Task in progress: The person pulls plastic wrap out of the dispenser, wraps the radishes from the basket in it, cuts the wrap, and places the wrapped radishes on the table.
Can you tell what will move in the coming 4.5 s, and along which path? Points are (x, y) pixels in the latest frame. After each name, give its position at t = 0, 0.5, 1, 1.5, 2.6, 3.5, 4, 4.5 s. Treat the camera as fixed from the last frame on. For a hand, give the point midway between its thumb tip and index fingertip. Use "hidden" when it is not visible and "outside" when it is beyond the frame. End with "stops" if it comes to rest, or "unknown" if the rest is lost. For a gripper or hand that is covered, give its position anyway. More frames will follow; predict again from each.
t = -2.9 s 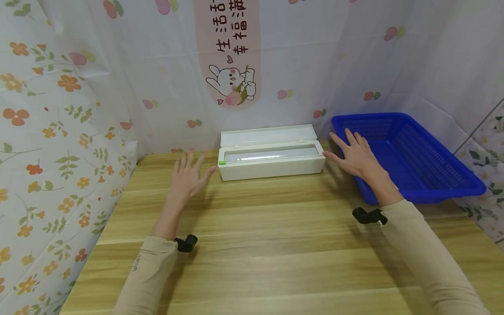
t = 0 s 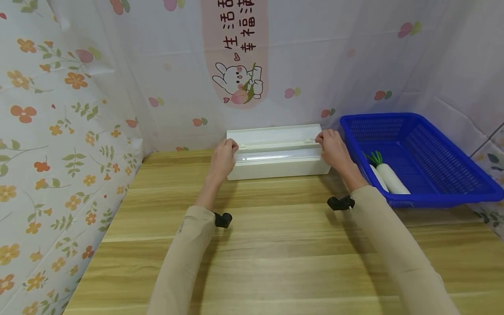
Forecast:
clear plastic wrap sheet: (277, 149) (277, 144) (278, 139) (278, 132) (280, 117) (286, 129) (288, 151) (288, 173)
left hand: (240, 148) (238, 141) (235, 128) (233, 113) (227, 81) (227, 108) (228, 151) (236, 194)
right hand: (322, 139) (324, 130) (330, 118) (336, 105) (346, 67) (366, 91) (372, 133) (371, 178)

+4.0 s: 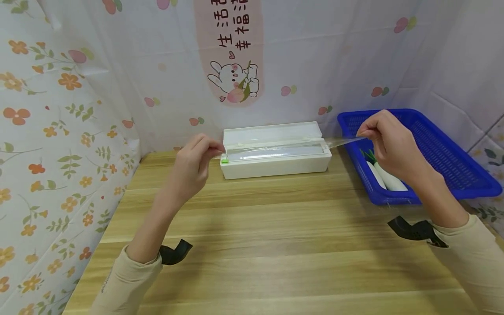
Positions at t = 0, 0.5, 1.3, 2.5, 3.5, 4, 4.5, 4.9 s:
clear plastic wrap sheet: (283, 150) (283, 172) (281, 196) (282, 200) stops
left hand: (223, 150) (232, 193) (243, 230) (245, 231) (246, 227) (245, 226) stops
right hand: (367, 130) (367, 176) (348, 219) (336, 225) (341, 172) (375, 145) (395, 155) (391, 174)

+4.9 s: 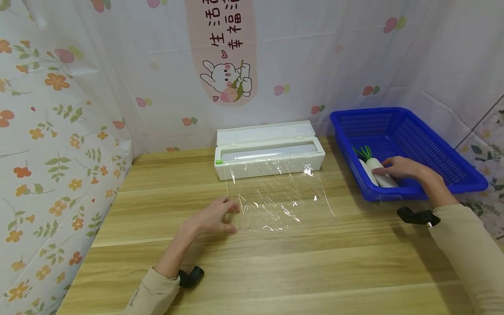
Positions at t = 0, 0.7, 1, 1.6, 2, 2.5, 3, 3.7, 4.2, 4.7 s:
white radish with green leaves: (380, 172) (385, 158) (383, 144) (347, 133) (311, 148) (287, 176) (279, 193) (275, 197) (277, 200) (278, 201)
right hand: (384, 172) (391, 153) (387, 137) (351, 133) (318, 150) (292, 176) (282, 193) (276, 197) (281, 197) (285, 196)

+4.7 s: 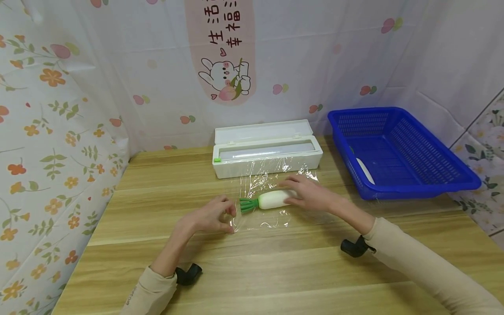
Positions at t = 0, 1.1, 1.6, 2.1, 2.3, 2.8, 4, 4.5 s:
white radish with green leaves: (276, 199) (277, 199) (277, 199) (277, 199) (277, 199) (277, 199) (276, 190) (275, 185)
clear plastic wrap sheet: (276, 206) (277, 197) (277, 195) (275, 190) (275, 187) (273, 185) (271, 182) (270, 181)
left hand: (236, 226) (231, 232) (230, 229) (229, 227) (227, 221) (226, 205) (227, 185) (226, 186)
right hand: (284, 194) (326, 215) (331, 225) (334, 216) (335, 210) (331, 195) (320, 177) (318, 179)

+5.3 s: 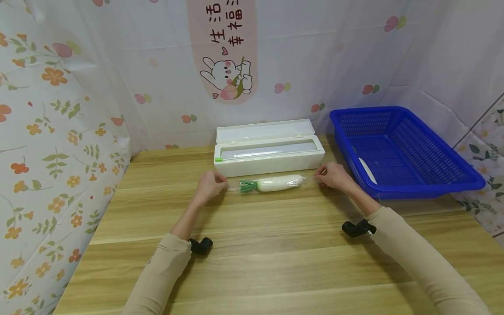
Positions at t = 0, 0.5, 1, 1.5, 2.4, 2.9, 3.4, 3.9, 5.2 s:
left hand: (229, 185) (228, 185) (229, 185) (229, 185) (222, 177) (219, 165) (222, 158) (229, 157) (226, 160)
right hand: (319, 179) (320, 179) (321, 178) (322, 177) (322, 160) (306, 150) (271, 150) (234, 157) (224, 159)

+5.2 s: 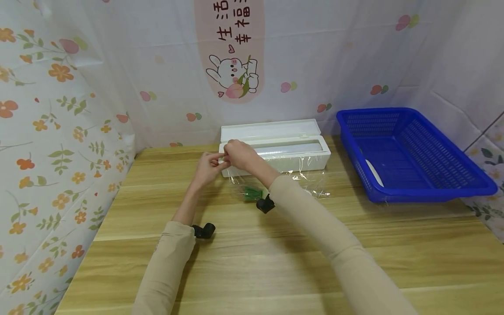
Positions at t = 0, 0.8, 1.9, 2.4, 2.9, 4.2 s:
small green cutter slider: hidden hidden (278, 155) (302, 152) (305, 151) (323, 147)
right hand: (229, 158) (232, 159) (281, 155) (307, 152) (311, 152) (321, 147)

